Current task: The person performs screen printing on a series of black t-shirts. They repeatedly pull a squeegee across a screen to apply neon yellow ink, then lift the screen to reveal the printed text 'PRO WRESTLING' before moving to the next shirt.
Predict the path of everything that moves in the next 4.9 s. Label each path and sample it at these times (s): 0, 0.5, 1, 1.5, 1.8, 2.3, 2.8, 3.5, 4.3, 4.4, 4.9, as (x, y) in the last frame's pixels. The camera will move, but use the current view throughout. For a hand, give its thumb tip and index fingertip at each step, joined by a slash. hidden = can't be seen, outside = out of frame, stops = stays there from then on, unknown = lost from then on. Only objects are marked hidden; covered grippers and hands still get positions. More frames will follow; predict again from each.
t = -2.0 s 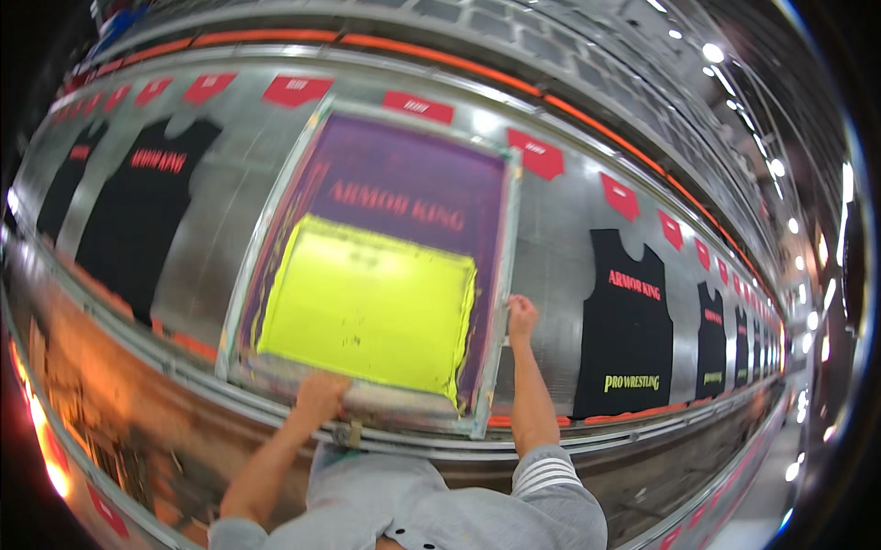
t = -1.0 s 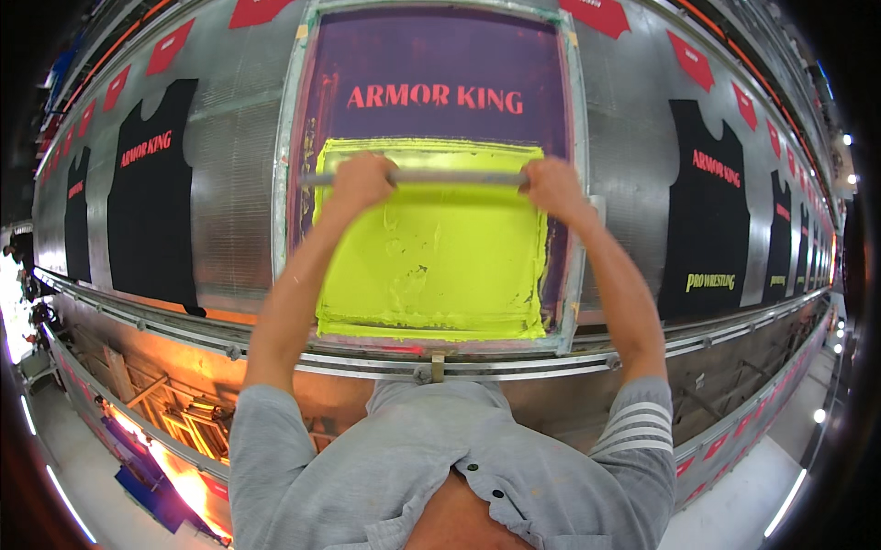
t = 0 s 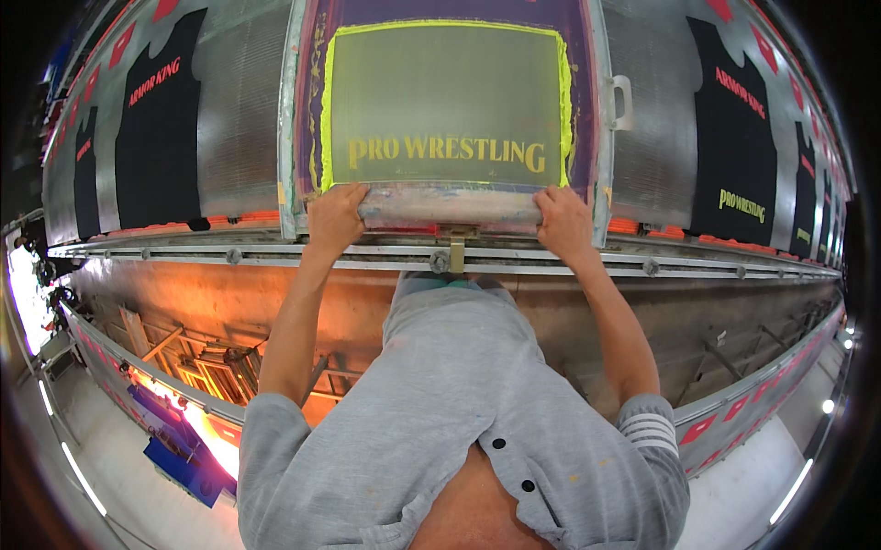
purple printing screen in metal frame: (447, 66) (447, 66) (447, 66) (447, 66) (447, 66) (449, 71) (446, 67) (406, 79) (225, 101) (228, 103) (256, 101)
wide ink-stained squeegee: (449, 208) (448, 39) (443, 118) (450, 199) (439, 209) (443, 59) (441, 124) (402, 228) (204, 211) (201, 208) (199, 196)
left hand: (356, 205)/(367, 190) (350, 48)/(360, 39) (341, 127)/(355, 111) (357, 202)/(363, 187) (427, 207)/(437, 191) (417, 55)/(430, 46) (417, 126)/(430, 108) (392, 227)/(392, 220) (191, 208)/(194, 201) (188, 209)/(190, 203) (195, 202)/(195, 197)
right hand: (546, 216)/(542, 206) (545, 46)/(545, 38) (550, 128)/(541, 115) (535, 212)/(536, 194) (603, 102)/(623, 87) (619, 83)/(623, 84) (622, 73)/(629, 70) (641, 62)/(645, 68) (310, 40)/(316, 44) (308, 48)/(315, 51) (320, 45)/(330, 49)

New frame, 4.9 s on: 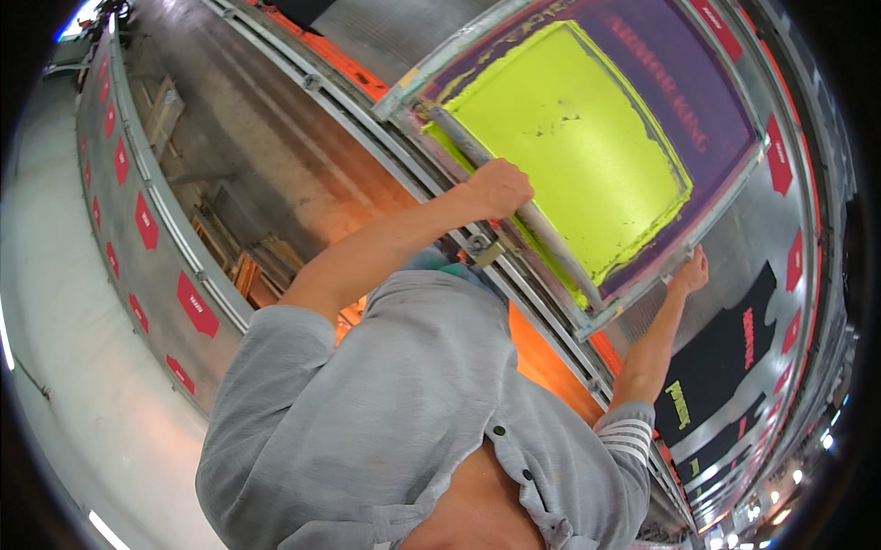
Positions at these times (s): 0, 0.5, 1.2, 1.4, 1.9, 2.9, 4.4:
wide ink-stained squeegee: (520, 206) (537, 181) (611, 119) (562, 165) (513, 213) (555, 176) (619, 124)
left hand: (506, 201)/(510, 197) (517, 167)/(526, 167) (547, 51)/(559, 54) (489, 94)/(513, 95) (444, 138)/(466, 137) (476, 104)/(501, 104) (602, 101)/(614, 103)
right hand: (700, 245)/(695, 246) (662, 235)/(657, 224) (661, 198)/(663, 189) (616, 246)/(618, 232) (569, 280)/(574, 269) (605, 255)/(607, 242) (694, 254)/(694, 256)

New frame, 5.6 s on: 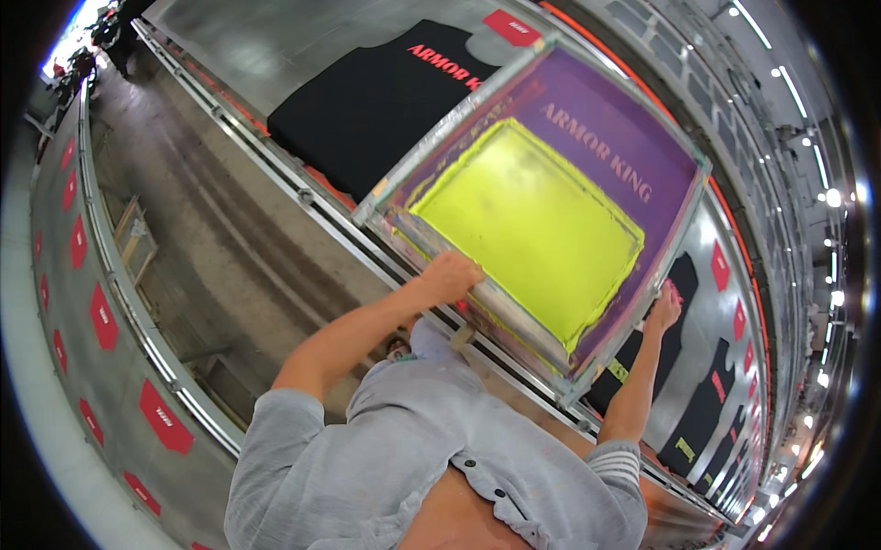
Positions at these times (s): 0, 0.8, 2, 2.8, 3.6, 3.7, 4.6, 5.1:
purple printing screen in metal frame: (545, 209) (420, 134) (430, 124) stops
wide ink-stained squeegee: (479, 293) (342, 203) (447, 102) (344, 201) (411, 135) (385, 158) (345, 204) (453, 96)
left hand: (475, 293)/(480, 290) (328, 189)/(336, 187) (386, 65)/(395, 66) (288, 153)/(302, 151) (346, 95)/(365, 93) (319, 118)/(341, 115) (325, 185)/(336, 186) (427, 80)/(438, 84)
right hand: (670, 292)/(663, 296) (564, 209)/(562, 214) (508, 150)/(511, 146) (415, 258)/(416, 246) (476, 189)/(479, 180) (451, 216)/(453, 206) (540, 219)/(566, 225) (550, 225)/(558, 228)

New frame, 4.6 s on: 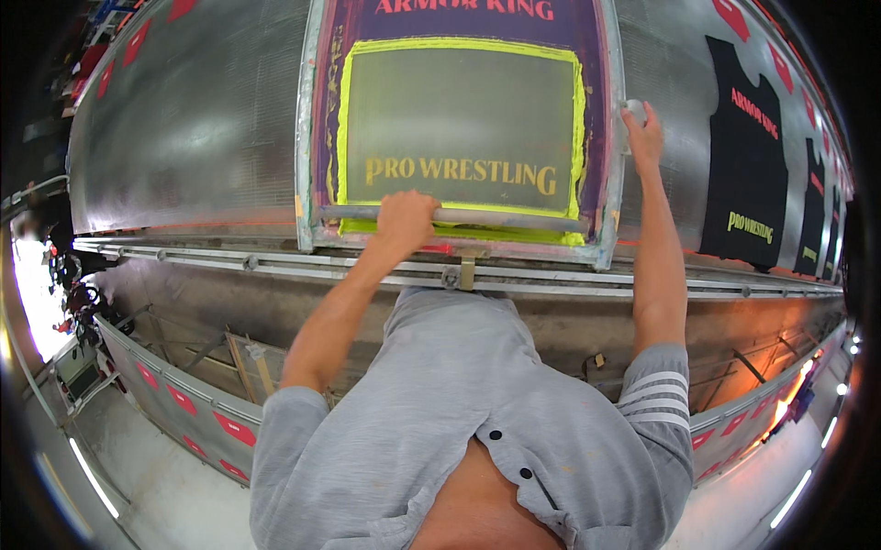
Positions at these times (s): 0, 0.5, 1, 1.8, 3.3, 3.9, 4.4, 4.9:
purple printing screen in metal frame: (463, 82) (462, 88) (458, 87) (456, 90) (448, 99) (523, 84) (739, 232) (792, 388)
wide ink-stained squeegee: (454, 220) (463, 43) (451, 215) (438, 218) (429, 302) (430, 108) (554, 124) (781, 222)
left hand: (423, 218)/(432, 209) (424, 46)/(435, 41) (417, 222)/(430, 201) (390, 220)/(401, 210) (393, 305)/(409, 284) (434, 183)/(403, 124) (543, 151)/(536, 151) (775, 224)/(754, 193)
right hand: (622, 112)/(643, 103) (637, 117)/(641, 112) (639, 98)/(642, 96) (636, 99)/(638, 99) (641, 104)/(641, 104) (746, 151)/(741, 147) (797, 336)/(799, 328) (712, 475)/(712, 468)

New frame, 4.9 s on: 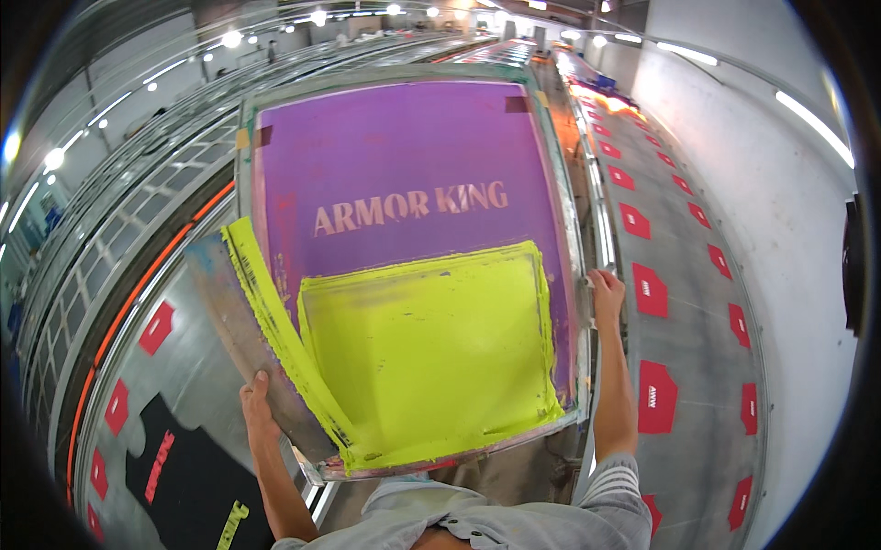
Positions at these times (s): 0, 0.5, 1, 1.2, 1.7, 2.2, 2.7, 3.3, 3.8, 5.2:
purple printing screen in metal frame: (413, 275) (503, 337) (453, 448) (441, 457) (441, 493) (453, 486) (462, 515) (308, 498) (258, 493) (495, 330)
wide ink-stained squeegee: (273, 351) (371, 302) (342, 353) (340, 353) (357, 376) (353, 370) (375, 379) (272, 388) (262, 398) (450, 269)
left hand: (260, 374)/(260, 379) (353, 323)/(368, 319) (324, 363)/(349, 360) (323, 363)/(348, 362) (333, 380)/(353, 385) (328, 371)/(348, 375) (354, 377)/(374, 382) (262, 392)/(282, 396) (254, 386)/(270, 394) (435, 266)/(443, 281)
right hand: (596, 277)/(592, 278) (659, 463)/(654, 461) outside outside outside outside outside outside outside (503, 525)/(510, 519)

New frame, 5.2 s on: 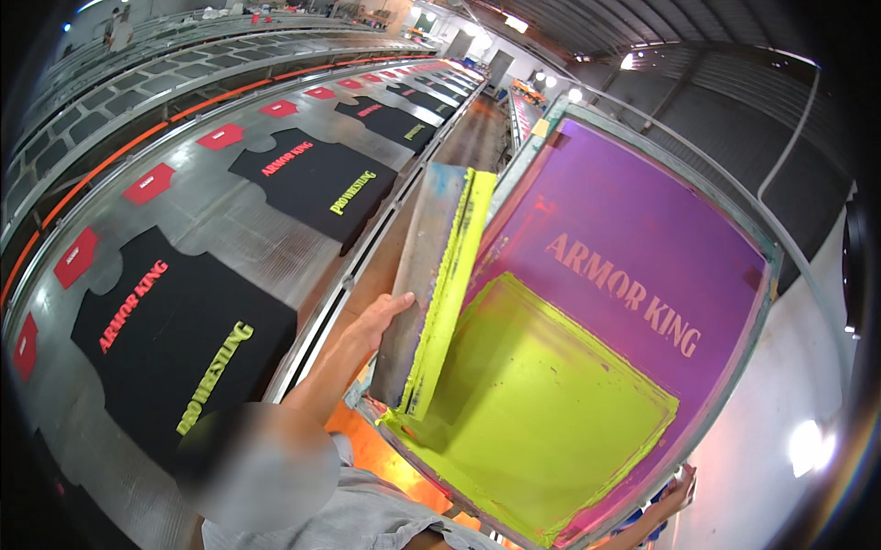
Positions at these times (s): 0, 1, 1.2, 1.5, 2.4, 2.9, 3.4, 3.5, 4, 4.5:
purple printing screen in metal frame: (571, 337) (552, 144) (539, 139) (544, 130) (592, 103) (544, 104) (534, 99) (535, 99) (534, 90) (529, 92)
wide ink-stained squeegee: (434, 289) (489, 132) (484, 126) (507, 113) (522, 94) (528, 88) (518, 87) stops
left hand: (413, 296)/(424, 311) (482, 130)/(484, 139) (480, 124)/(482, 132) (500, 113)/(502, 121) (536, 90)/(537, 93) (525, 88)/(526, 90) (517, 87)/(517, 91) stops
right hand: (699, 468)/(689, 463) (635, 206)/(631, 207) (612, 187)/(608, 189) (595, 166)/(592, 169) (585, 142)/(582, 143) (572, 127)/(574, 130) (562, 115)/(563, 118) (562, 115)/(562, 118) (559, 102)/(559, 104) (550, 100)/(551, 102)

